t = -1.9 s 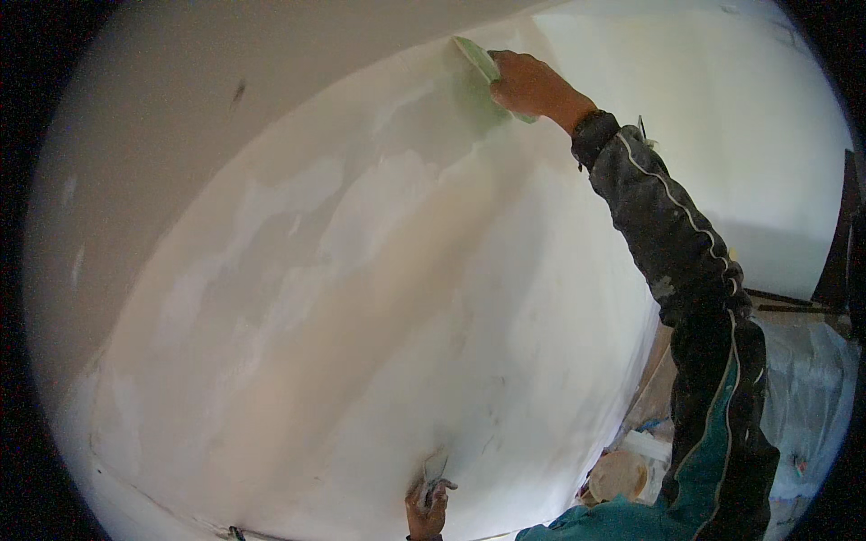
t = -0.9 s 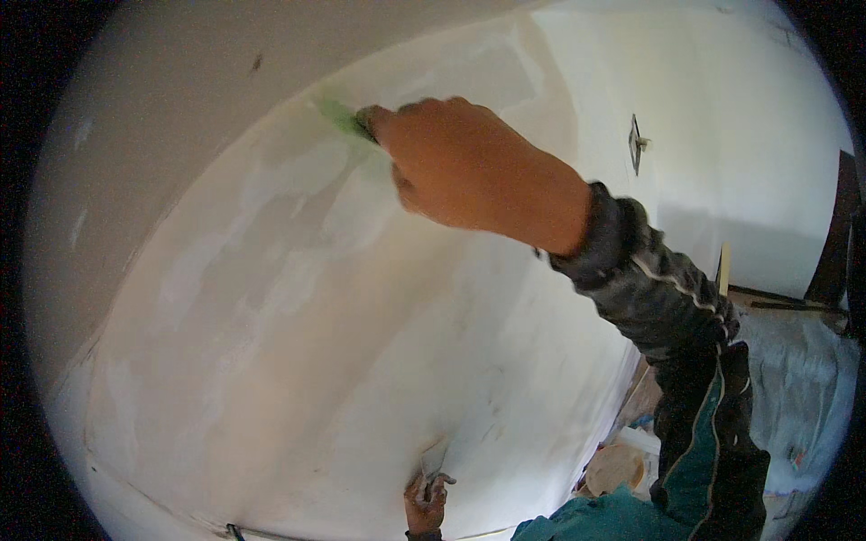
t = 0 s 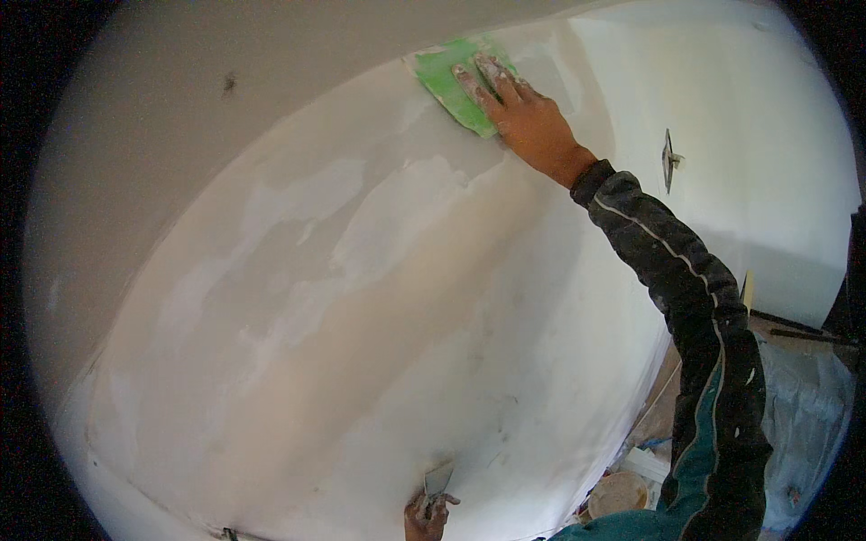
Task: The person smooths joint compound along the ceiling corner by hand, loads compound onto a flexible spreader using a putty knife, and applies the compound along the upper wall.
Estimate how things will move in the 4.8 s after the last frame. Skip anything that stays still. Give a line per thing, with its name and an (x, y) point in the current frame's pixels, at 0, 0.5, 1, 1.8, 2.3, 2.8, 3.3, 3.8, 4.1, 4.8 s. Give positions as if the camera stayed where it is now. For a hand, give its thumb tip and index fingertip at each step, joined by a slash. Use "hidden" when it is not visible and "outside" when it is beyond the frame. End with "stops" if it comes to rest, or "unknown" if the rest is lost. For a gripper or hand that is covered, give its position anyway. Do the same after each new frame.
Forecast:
green flexible spreader: (465, 84) (510, 89) (453, 83) (251, 297) (407, 117) (443, 155) (449, 111) (303, 160) (224, 226) (352, 156)
left hand: (443, 503)/(440, 496) (438, 504)/(432, 495) (437, 499)/(445, 499) (430, 499)/(439, 500) (437, 496)/(444, 498) (440, 500)/(441, 496) (440, 498)/(447, 499) (447, 501)/(453, 502) (454, 501)/(460, 501) (450, 511)/(457, 511)
right hand: (504, 111)/(464, 76) (531, 123)/(518, 79) (475, 118)/(475, 90) (296, 337)/(268, 273) (452, 141)/(404, 103) (497, 175)/(448, 135) (461, 139)/(464, 110) (314, 235)/(334, 219) (234, 324)/(253, 314) (398, 175)/(344, 144)

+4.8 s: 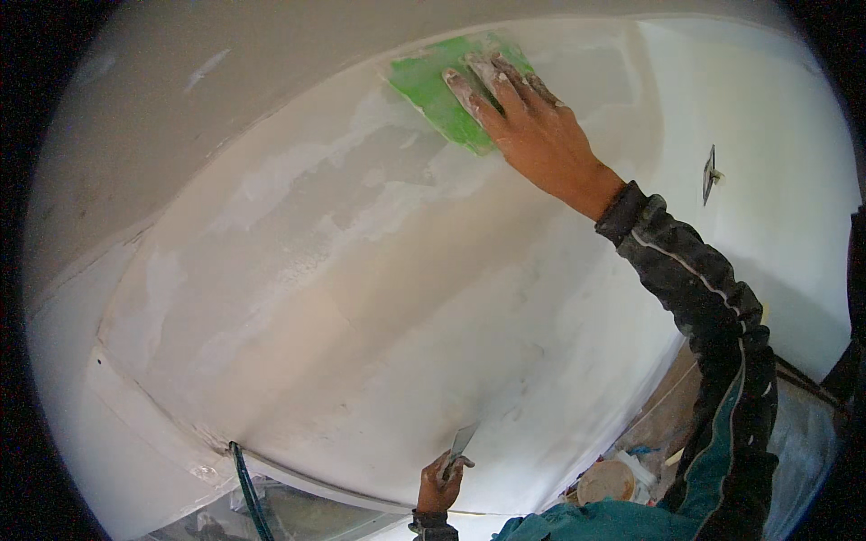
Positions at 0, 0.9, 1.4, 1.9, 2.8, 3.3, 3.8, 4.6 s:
green flexible spreader: (460, 89) (514, 71) (351, 134) (472, 90) (485, 139) (497, 69) (372, 100) (358, 164)
metal putty knife: (457, 448) (471, 437) (474, 435) (467, 442) (456, 443) stops
right hand: (495, 116)/(459, 76) (532, 109)/(532, 76) (358, 214)/(353, 166) (502, 120)/(465, 76) (524, 158)/(482, 114) (505, 112)/(513, 88) (382, 174)/(401, 167) (388, 203)/(341, 152)

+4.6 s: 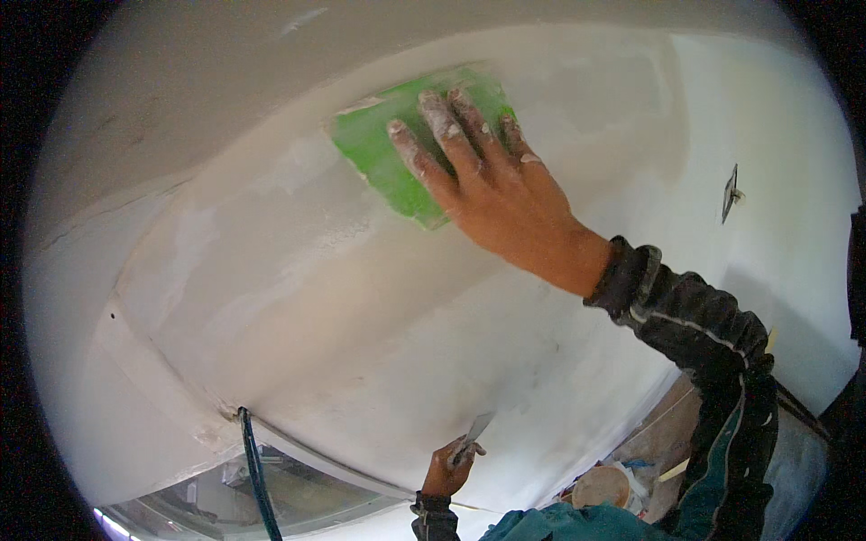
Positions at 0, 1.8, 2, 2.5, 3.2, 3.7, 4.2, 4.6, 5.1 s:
green flexible spreader: (419, 141) (299, 247) (311, 261) (406, 126) (471, 160) (461, 89) (318, 196) (277, 290) (326, 171)
metal putty knife: (472, 434) hidden (455, 463) (463, 439) (457, 439) (469, 439) (458, 447) (462, 445) (467, 442)
right hand: (442, 180)/(407, 126) (257, 282)/(264, 238) (296, 314)/(276, 242) (435, 160)/(390, 116) (492, 192)/(473, 137) (456, 143)/(470, 132) (274, 255)/(291, 238) (246, 340)/(235, 288) (330, 230)/(280, 188)

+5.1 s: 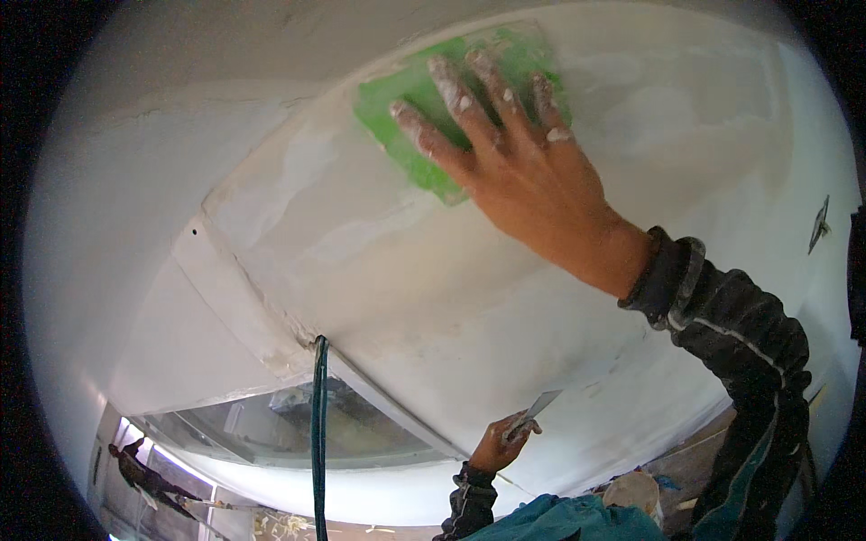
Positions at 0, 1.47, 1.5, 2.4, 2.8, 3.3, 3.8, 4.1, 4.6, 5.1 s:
green flexible spreader: (463, 105) (521, 76) (513, 76) (312, 239) (407, 136) (437, 75) (443, 178) (471, 119) (393, 140) (280, 229)
metal putty knife: (533, 411) (536, 410) (535, 410) (523, 413) (517, 414) (525, 409) (526, 406) (534, 411) (514, 424) (492, 433)
left hand: (529, 428)/(535, 424) (532, 427)/(537, 425) (530, 428)/(536, 425) (517, 438)/(514, 423) (517, 432)/(522, 428) (526, 425)/(531, 427) (524, 422)/(529, 419) (530, 428)/(535, 424) (512, 443)/(517, 433) (499, 443)/(503, 434)
right hand: (458, 165)/(412, 115) (516, 129)/(525, 106) (504, 132)/(515, 102) (273, 312)/(267, 264) (402, 188)/(360, 136) (433, 125)/(393, 75) (431, 231)/(393, 175) (470, 179)/(455, 108) (348, 193)/(361, 184) (229, 292)/(236, 250)

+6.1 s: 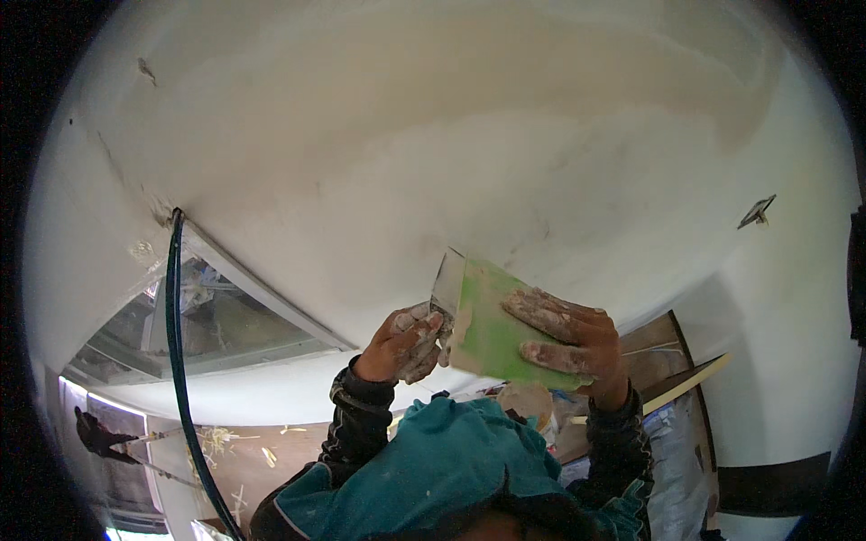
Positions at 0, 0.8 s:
green flexible spreader: (514, 325) (585, 285)
metal putty knife: (447, 295) (459, 329)
left hand: (423, 321)/(445, 309) (430, 352)/(443, 365)
right hand: (530, 382)/(514, 348) (590, 310)/(596, 280)

